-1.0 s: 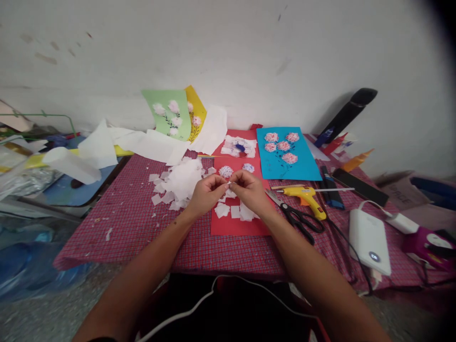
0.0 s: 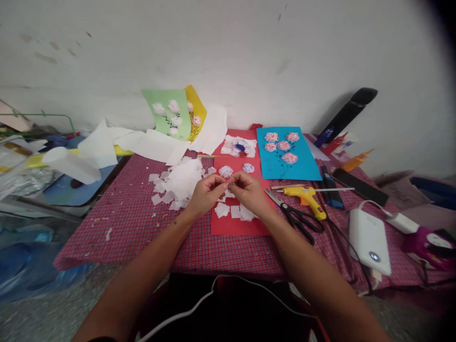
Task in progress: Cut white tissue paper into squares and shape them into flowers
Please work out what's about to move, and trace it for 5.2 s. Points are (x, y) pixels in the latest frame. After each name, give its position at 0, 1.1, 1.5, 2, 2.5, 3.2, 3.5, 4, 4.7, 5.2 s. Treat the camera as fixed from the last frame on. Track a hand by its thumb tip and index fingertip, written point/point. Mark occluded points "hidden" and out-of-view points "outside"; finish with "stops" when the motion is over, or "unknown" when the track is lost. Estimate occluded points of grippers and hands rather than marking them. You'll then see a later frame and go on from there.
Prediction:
small white tissue square: (227, 183) (222, 180) (218, 177) (219, 179) (225, 183) hidden hidden hidden hidden hidden
left hand: (228, 185)/(226, 187) (220, 177)/(217, 181) (216, 174)/(213, 178) (217, 175)/(216, 179) (224, 179)/(223, 183) (216, 176)/(216, 173) (216, 176)/(216, 173) (218, 195)/(227, 190) (216, 195)/(225, 188) (211, 184)/(215, 180)
right hand: (229, 185)/(231, 185) (229, 184)/(230, 187) (232, 181)/(235, 183) (234, 187)/(234, 187) (230, 180)/(229, 179) (235, 186)/(232, 188) (234, 187)/(230, 188) (231, 198)/(227, 194) (234, 190)/(230, 187) (222, 199)/(223, 198)

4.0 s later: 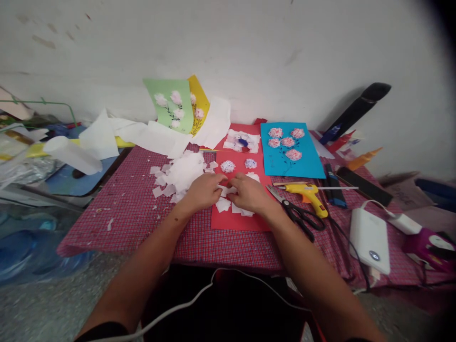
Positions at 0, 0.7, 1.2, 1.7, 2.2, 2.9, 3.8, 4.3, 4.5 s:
layered white tissue square stack: (222, 191) (222, 196) (218, 196) (217, 197) (221, 188) (225, 179) (225, 179) (225, 176) (225, 175)
left hand: (220, 190)/(229, 185) (218, 190)/(227, 183) (212, 178)/(216, 175) (214, 179)/(217, 174) (218, 170)/(217, 166) (226, 178)/(223, 169) (226, 173)/(224, 175) (226, 180)/(227, 170) (226, 178)/(225, 168)
right hand: (232, 193)/(229, 189) (235, 185)/(232, 182) (223, 194)/(224, 193) (224, 196)/(224, 194) (230, 186)/(229, 187) (230, 180)/(233, 181) (231, 183)/(231, 178) (234, 180)/(231, 180) (232, 179)/(232, 183)

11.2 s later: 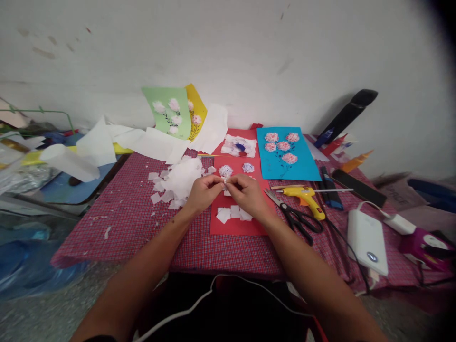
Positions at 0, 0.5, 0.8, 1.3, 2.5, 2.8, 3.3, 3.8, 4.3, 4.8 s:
layered white tissue square stack: (225, 181) (225, 181) (225, 181) (226, 180) (226, 178) (226, 178) (220, 174) (216, 173) (223, 179) (225, 182)
left hand: (224, 184)/(225, 185) (224, 183)/(224, 185) (223, 182)/(224, 185) (224, 184)/(225, 186) (222, 183)/(224, 185) (221, 181)/(222, 183) (217, 176)/(215, 177) (213, 173)/(212, 174) (221, 179)/(221, 181) (225, 183)/(227, 184)
right hand: (229, 184)/(228, 189) (229, 184)/(228, 190) (229, 183)/(227, 187) (228, 185)/(229, 189) (227, 184)/(229, 185) (232, 180)/(235, 184) (238, 175)/(239, 178) (237, 183)/(237, 186) (237, 180)/(234, 181) (230, 184)/(227, 186)

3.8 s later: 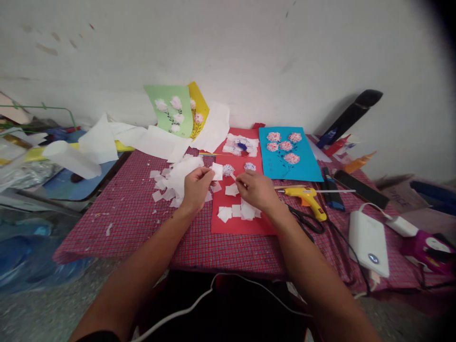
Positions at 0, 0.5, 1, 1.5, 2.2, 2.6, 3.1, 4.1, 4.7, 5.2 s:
layered white tissue square stack: (217, 172) (225, 178) (227, 181) (227, 181) (227, 180) (228, 180) (227, 180) (218, 173) (220, 176) (228, 183)
left hand: (214, 171)/(214, 173) (223, 178)/(222, 180) (227, 182)/(228, 183) (226, 182)/(228, 183) (225, 184)/(228, 183) (226, 184)/(228, 184) (227, 182)/(227, 185) (217, 174)/(215, 176) (219, 175)/(216, 177) (227, 182)/(225, 184)
right hand: (239, 182)/(238, 185) (239, 179)/(235, 180) (232, 183)/(228, 185) (233, 182)/(228, 184) (230, 184)/(230, 187) (232, 182)/(227, 184) (231, 182)/(228, 186) (237, 182)/(234, 184) (238, 190)/(234, 190) (237, 176)/(234, 173)

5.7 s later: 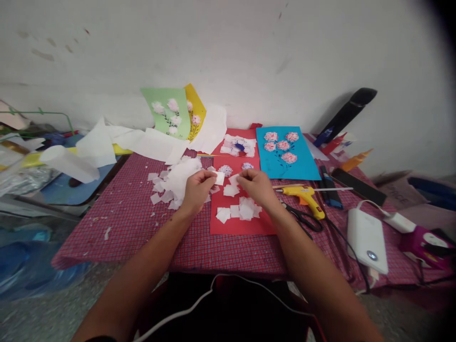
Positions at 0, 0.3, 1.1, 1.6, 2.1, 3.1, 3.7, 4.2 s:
layered white tissue square stack: (219, 178) (221, 179) (226, 183) (226, 182) (227, 184) (225, 182) (225, 183) (220, 179)
left hand: (218, 179)/(218, 179) (219, 179)/(217, 177) (224, 183)/(220, 181) (221, 179)/(220, 176) (224, 181)/(223, 178) (227, 185)/(224, 183) (223, 183)/(220, 173) (219, 180)/(219, 176)
right hand: (239, 176)/(240, 180) (234, 186)/(232, 188) (230, 183)/(234, 187) (230, 181)/(237, 187) (232, 183)/(235, 187) (228, 184)/(229, 187) (232, 180)/(236, 183) (238, 174)/(242, 176)

